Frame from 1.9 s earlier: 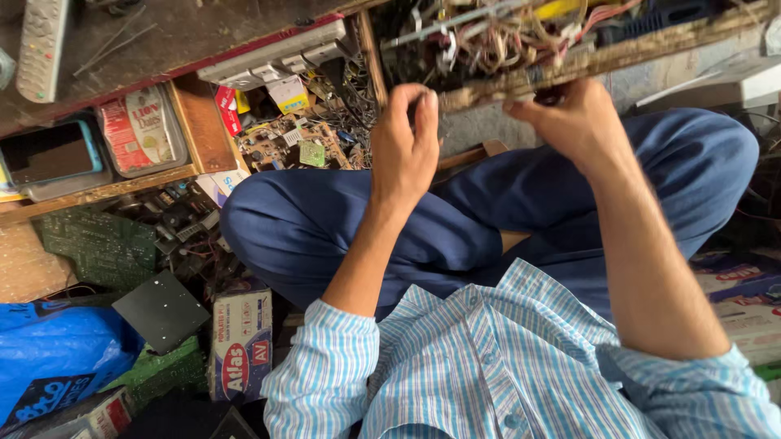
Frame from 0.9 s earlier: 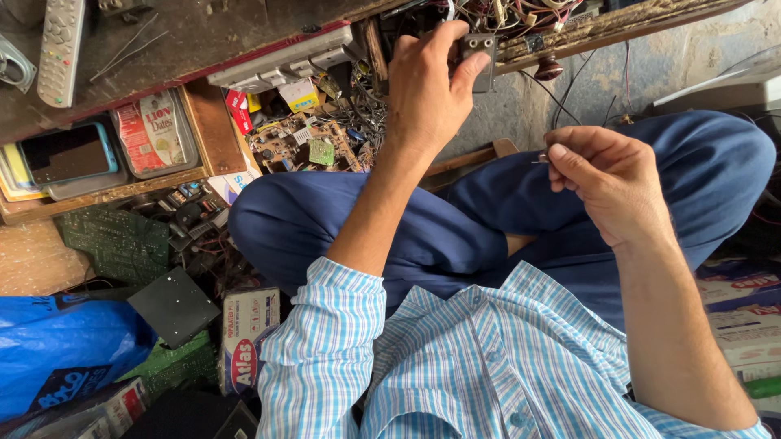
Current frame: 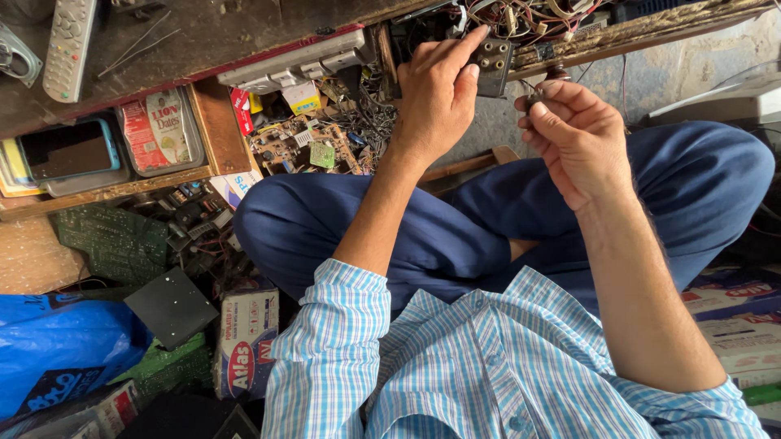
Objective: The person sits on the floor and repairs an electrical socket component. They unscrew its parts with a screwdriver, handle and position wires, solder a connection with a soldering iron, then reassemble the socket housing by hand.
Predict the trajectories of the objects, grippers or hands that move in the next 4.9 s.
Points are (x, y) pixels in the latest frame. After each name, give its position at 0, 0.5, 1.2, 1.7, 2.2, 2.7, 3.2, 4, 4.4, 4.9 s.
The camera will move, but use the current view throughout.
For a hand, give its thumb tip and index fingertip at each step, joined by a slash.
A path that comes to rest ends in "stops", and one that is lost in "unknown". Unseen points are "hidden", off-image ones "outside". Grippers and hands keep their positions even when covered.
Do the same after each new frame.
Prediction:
small grey component with wire leads: (532, 102) (522, 62) (494, 46) (491, 44) (484, 45) (472, 49) (460, 53) (470, 43) hidden hidden
left hand: (473, 72)/(484, 29) (488, 86)/(484, 27) (485, 79)/(474, 31) (489, 53)/(487, 43) (487, 46)/(483, 51) (444, 64)/(438, 39) (471, 56)/(467, 36) (475, 49)/(470, 17) (485, 46)/(491, 19) (484, 54)/(489, 26)
right hand: (537, 107)/(542, 91) (521, 78)/(527, 57) (511, 57)/(514, 35) (503, 50)/(514, 35) (499, 110)/(526, 26) (471, 98)/(530, 56) (486, 90)/(522, 72) (489, 91)/(518, 53) stops

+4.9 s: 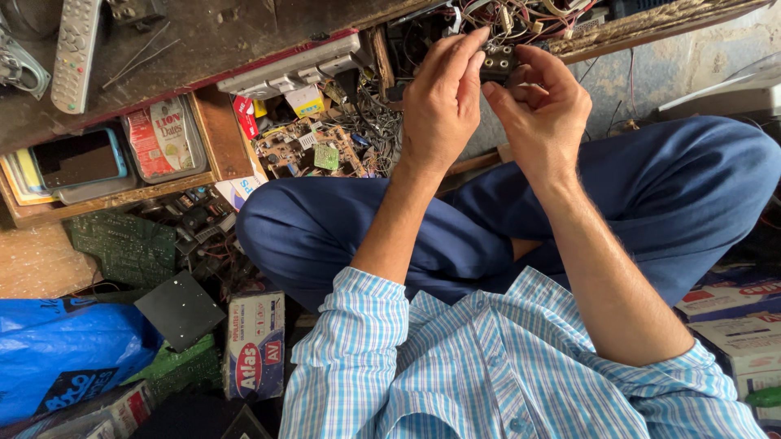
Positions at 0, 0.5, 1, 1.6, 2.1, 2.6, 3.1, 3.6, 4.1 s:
yellow-handled soldering iron: hidden hidden hidden (624, 128) (600, 65) (686, 124) (672, 190) (603, 156) (592, 143)
left hand: (479, 54)/(483, 26) (477, 46)/(477, 15) (475, 52)/(472, 25) (482, 64)/(482, 35) (483, 64)/(483, 35) (486, 66)/(485, 37) (478, 70)/(487, 36) stops
right hand: (490, 87)/(515, 47) (537, 63)/(533, 58) outside (587, 124)/(582, 135) (506, 82)/(544, 87) (668, 139)/(631, 146) (661, 201)/(681, 180) (609, 177)/(626, 150) (598, 160)/(611, 135)

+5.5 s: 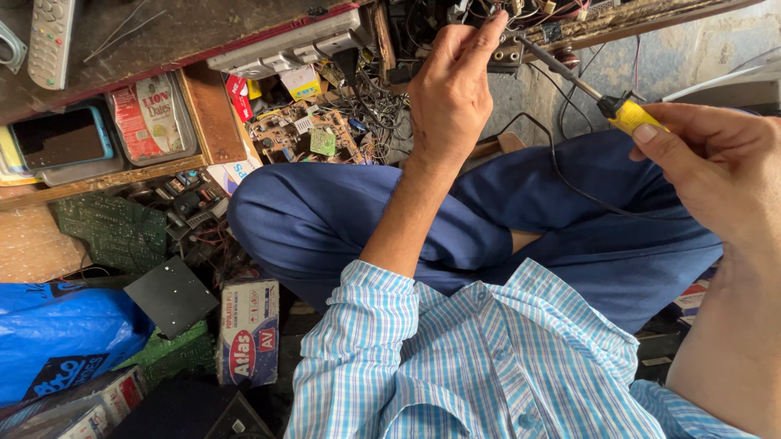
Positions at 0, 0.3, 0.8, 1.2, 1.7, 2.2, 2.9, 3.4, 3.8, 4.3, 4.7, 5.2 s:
yellow-handled soldering iron: (627, 115) (626, 113) (619, 111) (621, 110) (624, 106) (624, 106) (624, 109) (622, 108) (624, 108) (622, 107) (621, 106) (727, 146)
right hand: (641, 127)/(641, 108) (637, 124)/(640, 105) (633, 121)/(637, 101) (632, 118)/(632, 103) (638, 114)/(634, 98) (641, 114)/(637, 98) (639, 118)/(636, 102) (638, 117)/(635, 101) (639, 117)/(636, 100) (637, 113)/(634, 97) (638, 117)/(636, 103) (721, 169)/(725, 147)

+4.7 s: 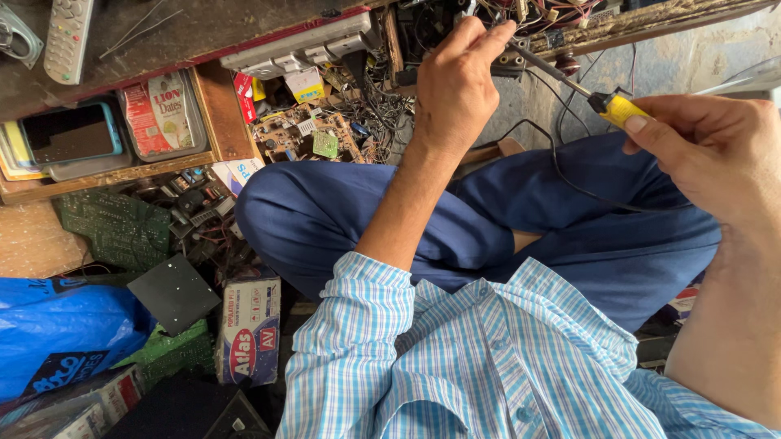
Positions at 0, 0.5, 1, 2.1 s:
yellow-handled soldering iron: (619, 110) (719, 148) (637, 89) hidden
left hand: (485, 51)/(510, 19) (487, 49)/(510, 19) (500, 47)/(506, 2) (485, 88)/outside
right hand: (635, 120)/(632, 107) (713, 169)/(717, 149) (614, 84)/(631, 66) outside

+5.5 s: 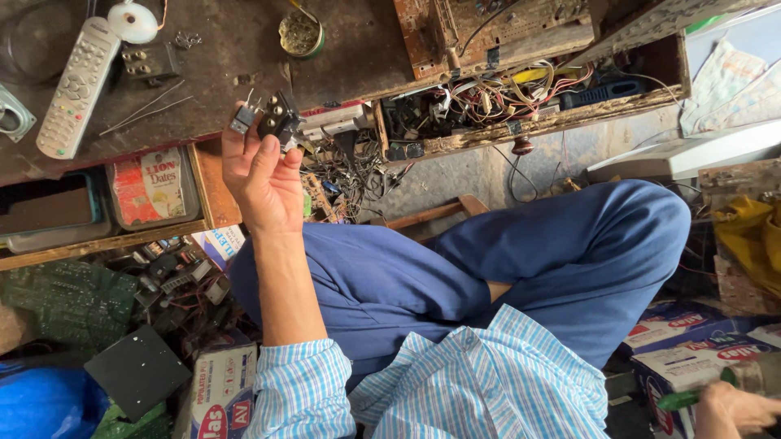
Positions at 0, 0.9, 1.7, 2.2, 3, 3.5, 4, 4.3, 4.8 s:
green-handled paintbrush: (744, 380) (662, 160) (615, 92) (599, 108) hidden hidden hidden hidden hidden
right hand: (745, 367)/outside (708, 224)/(712, 210) (627, 172)/(633, 136) (608, 168)/(613, 138) (706, 280)/(722, 273) unknown

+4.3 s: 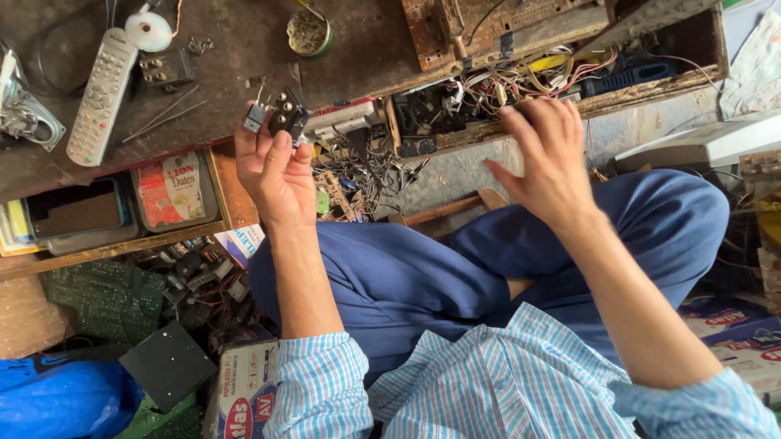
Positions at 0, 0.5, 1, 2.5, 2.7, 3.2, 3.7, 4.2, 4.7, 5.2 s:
black multi-hole socket block: (288, 117) (287, 113) (285, 113) (487, 170) (495, 182) (495, 192) stops
wooden drawer full of wires and tools: (552, 83) (554, 86) (556, 86) (565, 128) stops
left hand: (284, 135)/(252, 105) (281, 131)/(254, 104) (275, 126)/(265, 105) (472, 155)/(504, 141) (493, 157)/(507, 152) (494, 155)/(509, 165) (493, 154)/(506, 166) (493, 157)/(507, 170) (491, 150)/(507, 173) (488, 139)/(506, 173)
right hand: (497, 161)/(515, 110) (473, 146)/(495, 101) (488, 153)/(496, 118) (488, 190)/(486, 188) (496, 175)/(485, 184) (495, 181)/(487, 195) stops

